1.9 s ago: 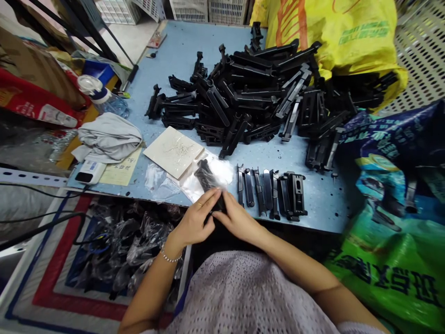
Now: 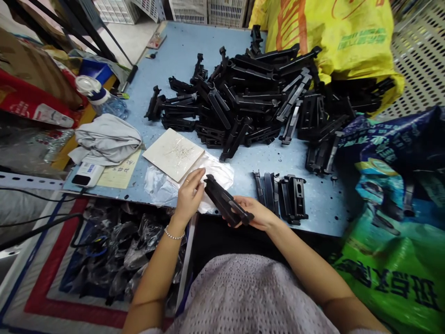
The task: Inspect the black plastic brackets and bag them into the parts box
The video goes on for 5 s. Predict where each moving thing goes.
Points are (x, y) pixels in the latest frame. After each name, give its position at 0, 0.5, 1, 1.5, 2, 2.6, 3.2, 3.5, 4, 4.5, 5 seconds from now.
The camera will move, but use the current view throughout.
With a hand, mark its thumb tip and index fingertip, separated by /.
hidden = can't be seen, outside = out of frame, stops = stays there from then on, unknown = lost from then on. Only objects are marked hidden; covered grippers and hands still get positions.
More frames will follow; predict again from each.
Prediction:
black plastic bracket: (227, 201) (211, 199) hidden hidden hidden hidden hidden hidden hidden hidden hidden
black plastic bracket: (264, 192) (264, 192) (264, 192) (243, 170) (223, 181) (220, 193) (202, 198) hidden hidden hidden hidden
black plastic bracket: (281, 197) (281, 197) (281, 197) (281, 197) (281, 197) (281, 197) (281, 197) (281, 197) (280, 198) (264, 189) (226, 194)
left hand: (203, 187)/(210, 174) (216, 228)/(230, 212) (136, 219)/(137, 215) (217, 183)/(216, 186) (197, 182)/(204, 168) (195, 191)/(199, 171) (215, 230)/(225, 208) (154, 242)/(157, 232) (205, 203)/(206, 202) (208, 184)/(210, 184) (203, 196)/(212, 180)
right hand: (232, 207)/(225, 204) (220, 212)/(213, 203) (263, 179)/(250, 181) (243, 188)/(236, 184) (229, 201)/(228, 191) (229, 203)/(225, 182) (216, 220)/(211, 214) (240, 216)/(230, 206) (283, 204)/(286, 201) (272, 202)/(270, 188) (234, 202)/(232, 204)

